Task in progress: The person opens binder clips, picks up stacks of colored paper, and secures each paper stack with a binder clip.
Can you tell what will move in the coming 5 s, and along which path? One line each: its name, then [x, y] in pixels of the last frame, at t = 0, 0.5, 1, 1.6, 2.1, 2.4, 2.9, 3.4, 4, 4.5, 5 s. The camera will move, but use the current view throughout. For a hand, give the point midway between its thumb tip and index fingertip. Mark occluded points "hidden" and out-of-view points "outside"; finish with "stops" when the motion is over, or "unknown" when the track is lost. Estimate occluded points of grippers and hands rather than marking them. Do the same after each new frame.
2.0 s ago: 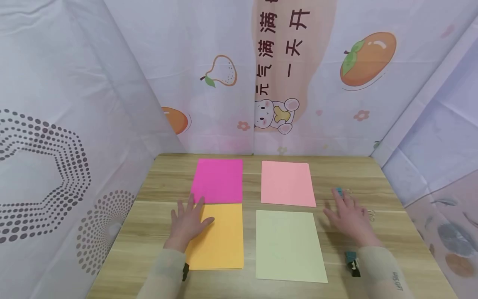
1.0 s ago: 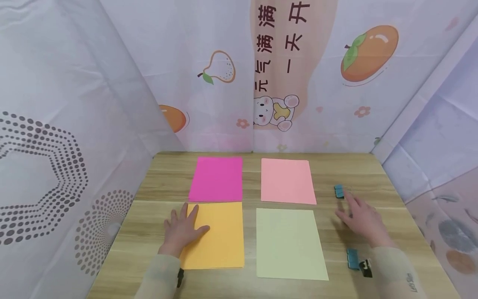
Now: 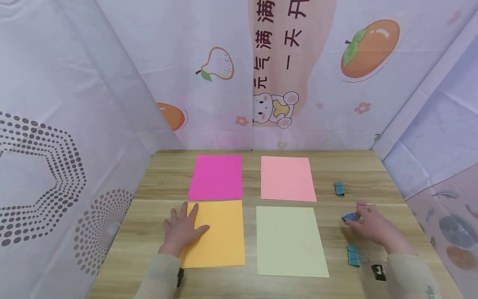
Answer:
teal binder clip: [353, 256] [353, 256] [353, 256] [346, 258] [342, 247] [342, 241] [343, 237] [343, 237] [342, 237] [339, 234] [334, 227]
blue binder clip: [350, 218] [348, 221] [348, 222] [342, 223] [337, 217] stops
right hand: [352, 220] [349, 227] [349, 232] [344, 236] [338, 229] [339, 225] [342, 224] [347, 230] [349, 238] [346, 236] [341, 231]

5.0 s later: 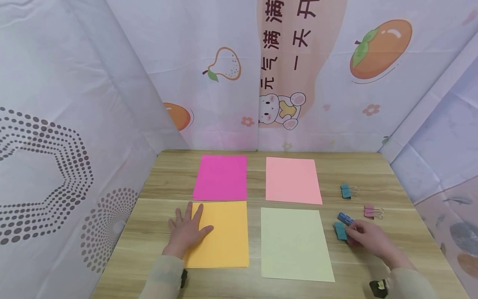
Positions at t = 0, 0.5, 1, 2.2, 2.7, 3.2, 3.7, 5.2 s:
teal binder clip: [341, 231] [340, 224] [340, 222] [337, 221] [336, 221] stops
blue binder clip: [346, 219] [346, 215] [346, 214] [344, 212] stops
right hand: [348, 235] [347, 230] [347, 228] [345, 228] [345, 229] [343, 229] [342, 229] [341, 225]

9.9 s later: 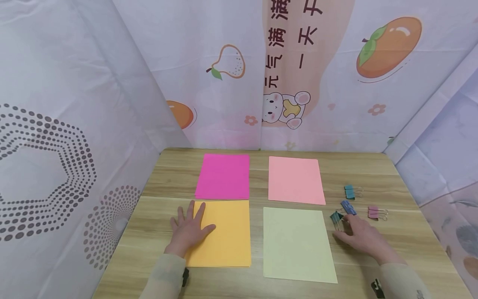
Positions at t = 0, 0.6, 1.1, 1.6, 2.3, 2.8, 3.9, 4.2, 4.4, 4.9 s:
teal binder clip: [337, 218] [337, 218] [337, 218] [337, 218] [337, 217] [338, 218] [341, 212] [340, 210] [340, 210] [337, 207]

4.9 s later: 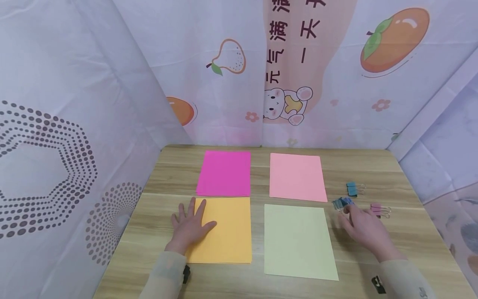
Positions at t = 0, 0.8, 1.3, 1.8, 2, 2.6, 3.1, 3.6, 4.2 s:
teal binder clip: [339, 204] [328, 204] [322, 207] [317, 207] [316, 208] [311, 208] [309, 209] [308, 210] [302, 211]
right hand: [344, 216] [333, 216] [327, 218] [324, 219] [322, 220] [317, 220] [316, 220] [314, 221] [309, 220]

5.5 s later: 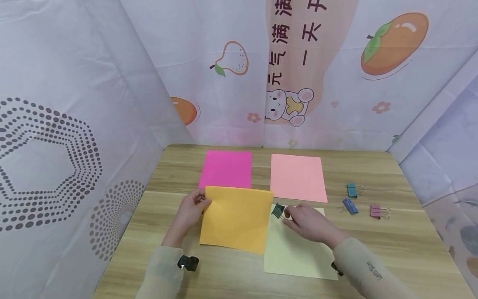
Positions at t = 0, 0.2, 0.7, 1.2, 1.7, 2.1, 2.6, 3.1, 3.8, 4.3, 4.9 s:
teal binder clip: [279, 211] [278, 211] [277, 212] [275, 214] [273, 217] [273, 218] [273, 218] [266, 218] [261, 215] [259, 214] [252, 213]
orange paper stack: [236, 218] [237, 219] [237, 221] [238, 223] [239, 222] [241, 222] [241, 222] [235, 224] [232, 222] [229, 222] [225, 222]
left hand: [207, 200] [208, 201] [208, 203] [208, 204] [209, 205] [210, 205] [211, 204] [209, 202] [204, 203] [202, 205] [199, 206]
right hand: [285, 222] [284, 222] [283, 224] [282, 226] [281, 228] [280, 229] [276, 228] [281, 221] [299, 215] [311, 214] [321, 214]

